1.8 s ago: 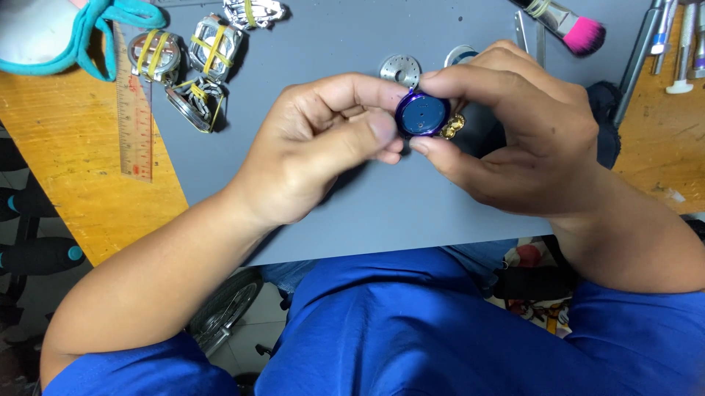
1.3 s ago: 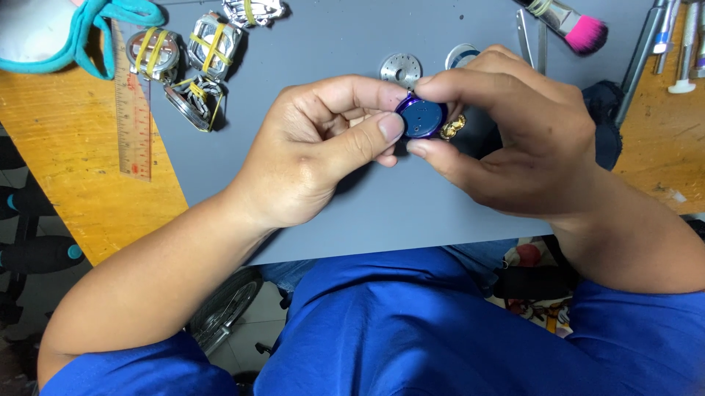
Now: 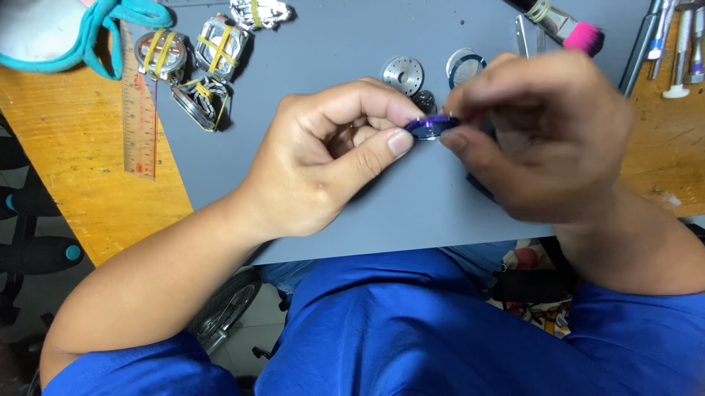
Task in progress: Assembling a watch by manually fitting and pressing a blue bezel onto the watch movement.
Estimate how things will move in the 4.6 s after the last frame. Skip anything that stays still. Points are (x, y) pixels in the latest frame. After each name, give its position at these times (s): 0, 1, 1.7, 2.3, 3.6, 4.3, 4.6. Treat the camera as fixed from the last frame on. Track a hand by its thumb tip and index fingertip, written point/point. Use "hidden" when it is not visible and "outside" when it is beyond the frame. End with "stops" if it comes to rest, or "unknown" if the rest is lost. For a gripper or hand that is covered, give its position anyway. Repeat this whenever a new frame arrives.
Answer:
blue watch case with dial: (431, 126) (407, 147) (413, 140) (396, 88) (393, 82) (406, 101) (408, 100)
small round watch movement: (424, 101) (424, 101) (424, 101) (424, 101) (464, 68) (472, 82) (459, 88)
left hand: (407, 142)/(419, 127) (403, 162)/(415, 150) (388, 137)/(421, 136) (369, 91)/(403, 81) (368, 86)/(397, 74) (380, 107)/(408, 94) (383, 107)/(406, 93)
right hand: (453, 137)/(484, 88) (436, 187)/(415, 182) (438, 143)/(417, 179) (553, 28)/(514, 10) (455, 63)/(484, 66) (469, 84)/(490, 56) (455, 101)/(470, 55)

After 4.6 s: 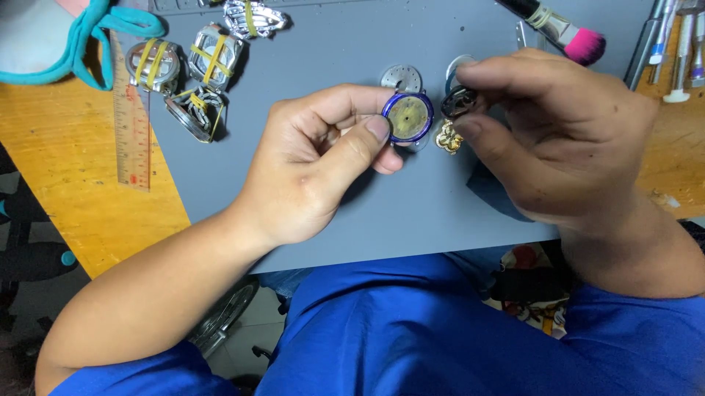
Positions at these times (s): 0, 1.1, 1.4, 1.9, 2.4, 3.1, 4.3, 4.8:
blue watch case with dial: (408, 117) (410, 123) (412, 122) (409, 117) (409, 114) (411, 118) (417, 133) (416, 132)
small round watch movement: (459, 103) (502, 90) (499, 103) (490, 104) (484, 102) (466, 115) (424, 136) (422, 135)
left hand: (382, 125)/(405, 109) (382, 128)/(414, 115) (383, 125)/(412, 114) (382, 120)/(408, 108) (383, 117)/(411, 103) (385, 124)/(412, 110) (397, 139)/(423, 116) (396, 137)/(423, 118)
right hand: (456, 116)/(470, 70) (506, 93)/(544, 41) (491, 102)/(519, 86) (492, 91)/(511, 81) (505, 91)/(488, 75) (463, 127)/(479, 88) (431, 149)/(423, 108) (431, 142)/(422, 106)

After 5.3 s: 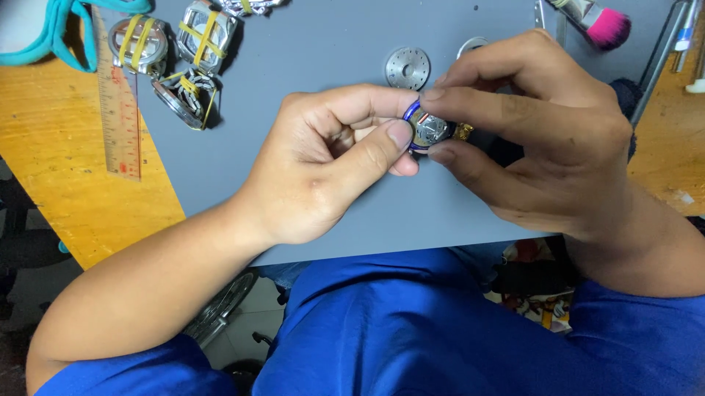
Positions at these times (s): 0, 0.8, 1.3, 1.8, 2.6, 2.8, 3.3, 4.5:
blue watch case with dial: (425, 124) (425, 119) (426, 121) (425, 117) (433, 129) (433, 131) (434, 132) (441, 125)
left hand: (405, 132)/(434, 111) (401, 126)/(430, 110) (406, 128)/(433, 111) (403, 122)/(429, 104) (407, 130)/(439, 118) (408, 133)/(437, 120) (410, 136)/(437, 118) (417, 145)/(439, 112)
right hand: (434, 137)/(429, 99) (454, 119)/(451, 108) (443, 119)/(432, 119) (504, 104)/(434, 115) (491, 106)/(439, 131) (481, 107)/(437, 135) (504, 109)/(444, 131) (465, 118)/(459, 122)

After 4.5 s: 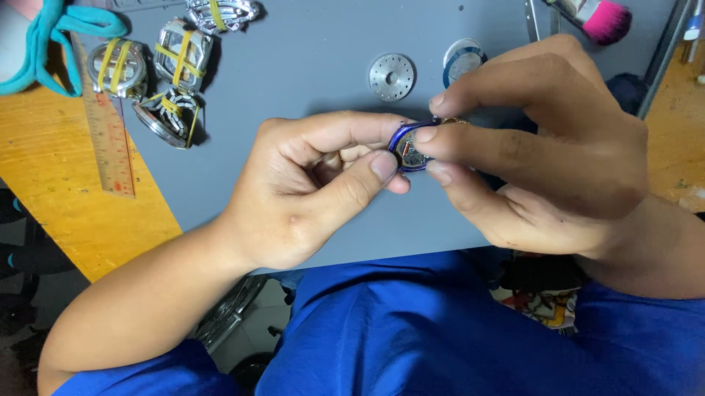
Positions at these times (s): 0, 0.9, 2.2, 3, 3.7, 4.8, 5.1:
blue watch case with dial: (414, 146) (418, 144) (418, 139) (414, 127) (414, 158) (424, 175) (421, 176)
small round watch movement: (414, 151) (418, 145) (418, 141) (415, 131) (415, 161) (424, 178) (422, 180)
left hand: (389, 168)/(413, 132) (390, 162)/(414, 134) (392, 159)/(417, 130) (392, 156)/(413, 121) (392, 162)/(415, 156) (402, 186)/(416, 177) (403, 187)/(412, 184)
right hand: (438, 139)/(431, 143) (467, 110)/(441, 123) (426, 141)/(430, 126) (416, 138)/(434, 116) (409, 175)/(427, 136) (419, 193)/(443, 155) (419, 206)/(457, 164)

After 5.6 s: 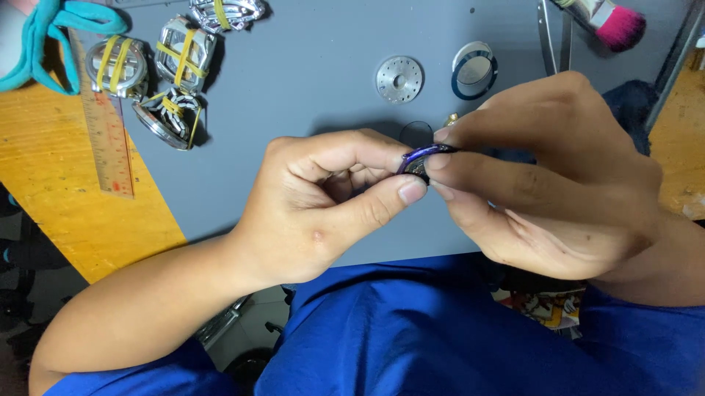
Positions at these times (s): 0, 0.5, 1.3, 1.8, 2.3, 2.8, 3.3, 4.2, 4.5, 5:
blue watch case with dial: (427, 163) (426, 167) (431, 162) (434, 182) (436, 198) (443, 291) (449, 319) (425, 145) (426, 145) (432, 146)
small round watch movement: (424, 169) (429, 172) (428, 169) (438, 188) hidden hidden hidden (423, 150) (423, 150) (430, 151)
left hand: (415, 194)/(423, 172) (414, 194)/(422, 175) (412, 195)/(421, 165) (417, 213)/(430, 184) (420, 218)/(424, 190) (413, 327)/(404, 318) (420, 325)/(384, 344) (402, 187)/(418, 125) (403, 181)/(418, 127) (403, 182)/(425, 129)
right hand: (448, 176)/(435, 164) (430, 180)/(455, 166) (438, 176)/(450, 167) (439, 195)/(475, 192) (443, 185)/(468, 177) (486, 273)/(487, 291) (517, 319)/(475, 332) (433, 154)/(445, 136) (441, 147)/(445, 138) (423, 150)/(449, 136)

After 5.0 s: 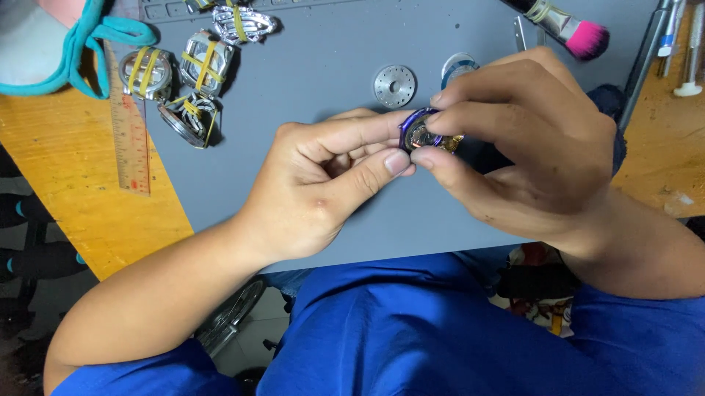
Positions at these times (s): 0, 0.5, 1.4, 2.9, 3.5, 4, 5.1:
blue watch case with dial: (423, 131) (419, 131) (413, 126) (421, 131) (408, 116) (386, 87) (395, 88)
small round watch movement: (421, 135) (418, 138) (413, 132) (421, 140) (408, 121) (390, 94) (400, 95)
left hand: (398, 164)/(417, 117) (398, 157)/(418, 123) (391, 149)/(412, 114) (402, 157)/(417, 123) (386, 128)/(404, 106) (368, 116)/(383, 92) (383, 131)/(388, 102)
right hand: (415, 134)/(437, 120) (426, 133)/(439, 125) (428, 135)/(446, 106) (425, 138)/(420, 123) (436, 134)/(469, 86) (391, 108)/(416, 80) (404, 92)/(423, 72)

